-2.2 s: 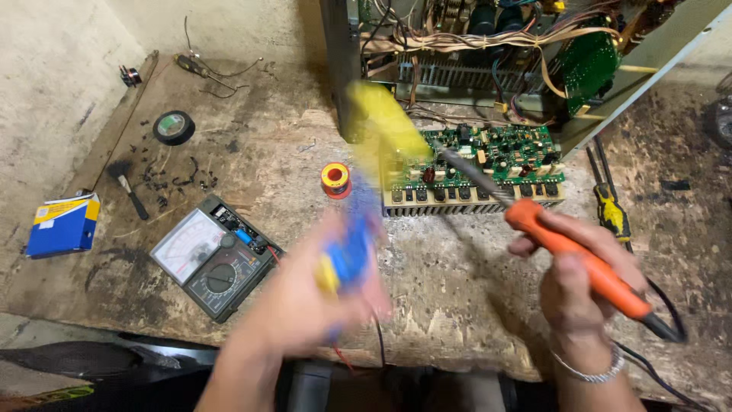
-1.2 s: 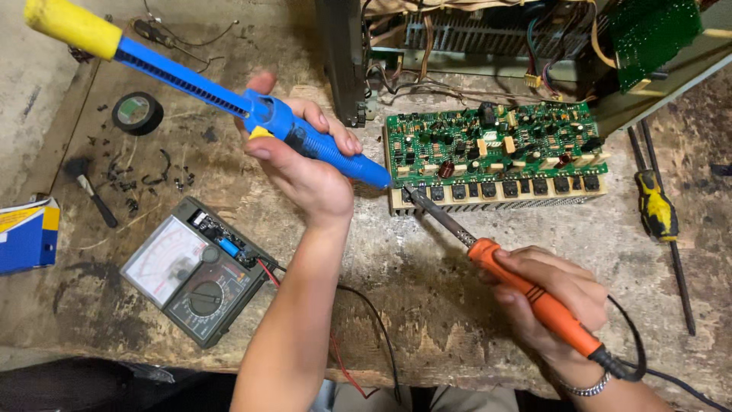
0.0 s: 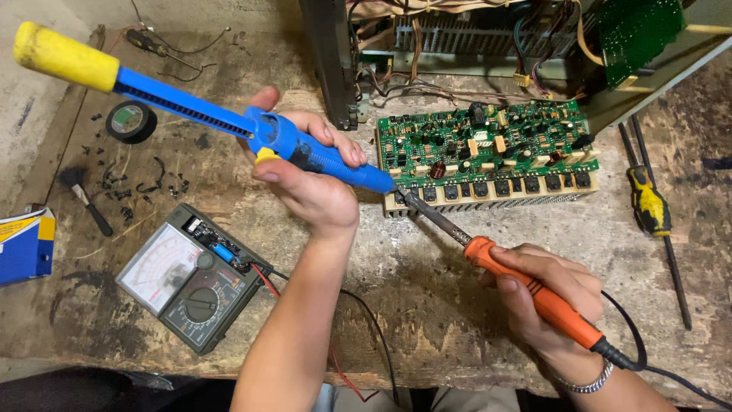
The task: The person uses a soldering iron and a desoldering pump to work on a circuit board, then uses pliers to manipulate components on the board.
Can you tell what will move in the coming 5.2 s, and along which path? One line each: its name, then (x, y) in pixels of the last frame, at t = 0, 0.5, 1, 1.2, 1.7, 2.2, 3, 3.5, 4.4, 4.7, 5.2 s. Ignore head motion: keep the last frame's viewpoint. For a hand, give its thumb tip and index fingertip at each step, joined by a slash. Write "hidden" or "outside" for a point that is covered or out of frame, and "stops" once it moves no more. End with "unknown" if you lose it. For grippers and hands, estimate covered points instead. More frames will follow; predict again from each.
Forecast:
blue and yellow desoldering pump: (268, 133) (291, 145) (210, 148) (271, 285) (379, 388) outside (237, 135) (256, 137) stops
orange-handled soldering iron: (486, 254) (487, 253) (538, 248) (613, 240) outside (523, 361) (479, 268) (501, 253) (503, 244) (508, 234) (513, 223)
left hand: (260, 174)/(277, 98) (300, 174)/(293, 118) (197, 189)/(217, 107) (347, 334)/(338, 240) outside/(444, 410) outside (217, 174)/(245, 92) (237, 173)/(260, 97) stops
right hand: (506, 278)/(495, 256) (508, 277)/(499, 253) (583, 273)/(562, 246) (697, 291)/(643, 241) outside (556, 405)/(530, 382) (503, 301)/(487, 270) (541, 268)/(521, 252) (538, 254)/(520, 237) (545, 239)/(522, 226) (545, 224)/(528, 216)

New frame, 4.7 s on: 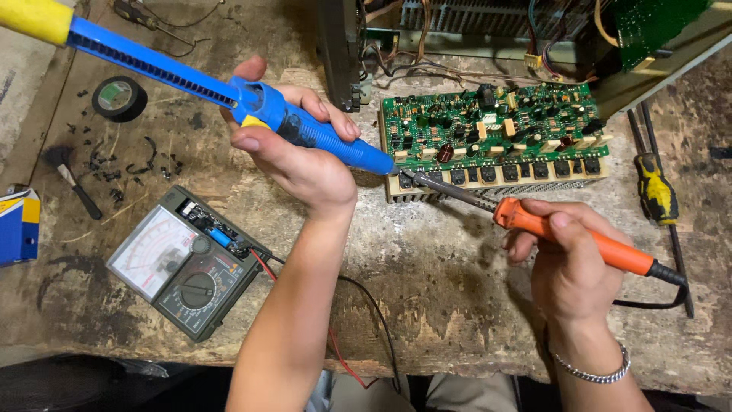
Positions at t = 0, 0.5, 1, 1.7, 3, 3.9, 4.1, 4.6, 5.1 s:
blue and yellow desoldering pump: (257, 105) (254, 105) (252, 107) (262, 112) (453, 359) (433, 232) (219, 29) (239, 73) (249, 72)
orange-handled soldering iron: (516, 215) (520, 205) (522, 199) (515, 204) (642, 198) (677, 153) (586, 170) (556, 199) (531, 206)
left hand: (240, 140)/(261, 65) (238, 142)/(261, 65) (237, 146)/(260, 68) (252, 155)/(271, 71) outside/(451, 352) (490, 314)/(451, 209) (173, 63)/outside (210, 110)/(259, 47) (221, 107)/(263, 44)
right hand: (555, 220)/(530, 207) (554, 205)/(537, 197) (558, 199)/(538, 187) (554, 206)/(533, 195) outside/(677, 195) outside/(709, 133) (633, 182)/(613, 163) (594, 208)/(579, 190) (567, 212)/(550, 195)

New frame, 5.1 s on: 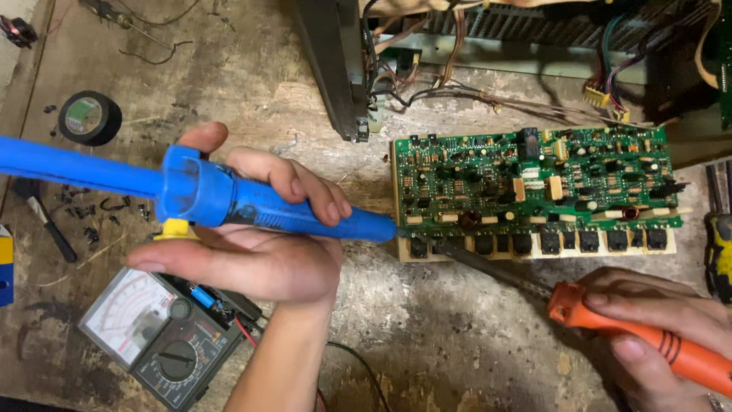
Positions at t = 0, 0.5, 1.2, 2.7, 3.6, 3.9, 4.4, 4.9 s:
blue and yellow desoldering pump: (194, 189) (193, 203) (195, 191) (201, 186) (201, 188) (203, 188) (196, 198) (213, 331)
orange-handled soldering iron: (573, 307) (566, 307) (563, 303) (561, 304) (561, 295) (564, 298) stops
left hand: (143, 269)/(220, 130) (144, 278)/(228, 146) (147, 256)/(232, 126) (153, 248)/(236, 126) (157, 251)/(237, 126) (155, 254)/(239, 125) (151, 262)/(234, 136) outside/(227, 241)
right hand: (622, 331)/(599, 295) (607, 332)/(602, 300) (613, 326)/(596, 293) (601, 319)/(589, 293) (602, 310)/(592, 287) (605, 315)/(591, 290) (602, 312)/(586, 286) (601, 311)/(589, 288)

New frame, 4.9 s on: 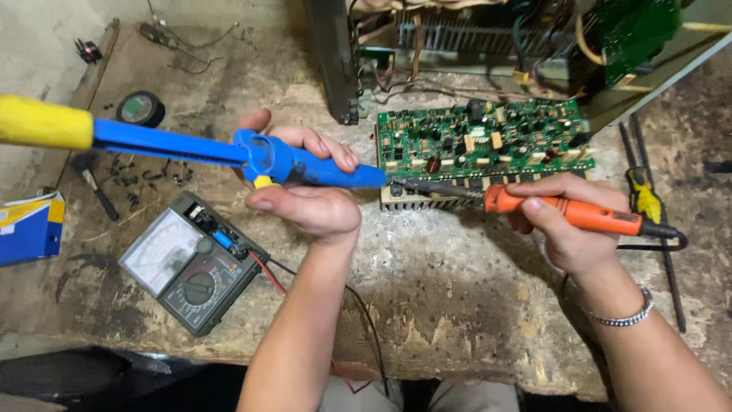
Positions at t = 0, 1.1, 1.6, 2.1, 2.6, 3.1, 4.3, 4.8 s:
blue and yellow desoldering pump: (261, 157) (182, 182) (465, 258) (453, 384) (443, 366) (258, 87) (272, 98) (278, 99)
orange-handled soldering iron: (503, 200) (534, 193) (619, 152) (614, 282) (577, 250) (475, 263) (468, 254) (472, 253)
left hand: (255, 204)/(268, 118) (158, 230)/(188, 139) (469, 311)/(457, 271) (435, 408)/(442, 356) (446, 411)/(433, 352) (241, 113)/(262, 49) (254, 126)/(278, 66) (260, 126)/(284, 67)
right hand: (524, 197)/(518, 189) (570, 193)/(551, 182) (709, 193)/(680, 162) (712, 391)/(639, 315) (601, 300)/(577, 262) (497, 299)/(485, 266) (495, 280)/(484, 254) (501, 278)/(488, 255)

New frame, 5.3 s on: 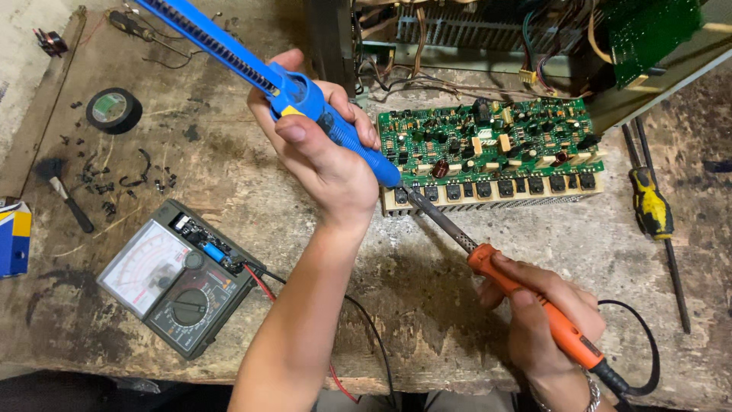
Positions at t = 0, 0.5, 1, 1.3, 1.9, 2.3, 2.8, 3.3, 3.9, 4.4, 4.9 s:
blue and yellow desoldering pump: (295, 96) (297, 91) (285, 100) (138, 138) outside (453, 410) (212, 105) (234, 109) (238, 107) (244, 108) (245, 108)
orange-handled soldering iron: (486, 261) (486, 262) (489, 265) (559, 263) (470, 372) (563, 306) (548, 190) (527, 182) (521, 176) (520, 170) (518, 178)
left hand: (285, 123)/(300, 64) (284, 118)/(302, 64) (273, 119)/(295, 77) (63, 186)/(170, 74) outside/(476, 372) outside/(449, 393) (170, 142)/(220, 58) (197, 147)/(245, 70) (208, 144)/(249, 70) (217, 143)/(252, 75) (220, 146)/(250, 74)
right hand: (519, 289)/(502, 263) (516, 288)/(501, 263) (524, 290)/(506, 265) (616, 314)/(585, 269) outside/(479, 396) (671, 392)/(588, 292) (581, 176)/(563, 173) (555, 170)/(543, 169) (550, 159)/(553, 167) (545, 150)/(540, 158) (541, 168)/(534, 165)

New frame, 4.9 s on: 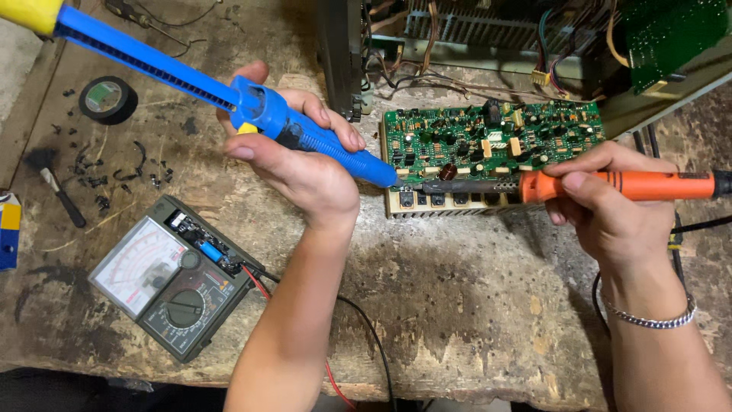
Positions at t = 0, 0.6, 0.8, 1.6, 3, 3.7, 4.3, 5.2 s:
blue and yellow desoldering pump: (258, 108) (255, 108) (256, 108) (277, 126) outside (273, 252) (247, 247) (261, 219)
orange-handled soldering iron: (539, 187) (540, 187) (539, 189) (536, 198) (597, 390) (514, 376) outside outside
left hand: (232, 150)/(263, 70) (226, 151)/(264, 73) (227, 152)/(265, 68) (262, 170)/(285, 86) outside (210, 206)/(257, 216) (297, 227)/(276, 227) (304, 223)/(305, 214)
right hand: (564, 177)/(556, 174) (571, 178)/(562, 176) (572, 180)/(561, 177) (565, 187)/(555, 181) outside outside outside (714, 241)/(725, 198)

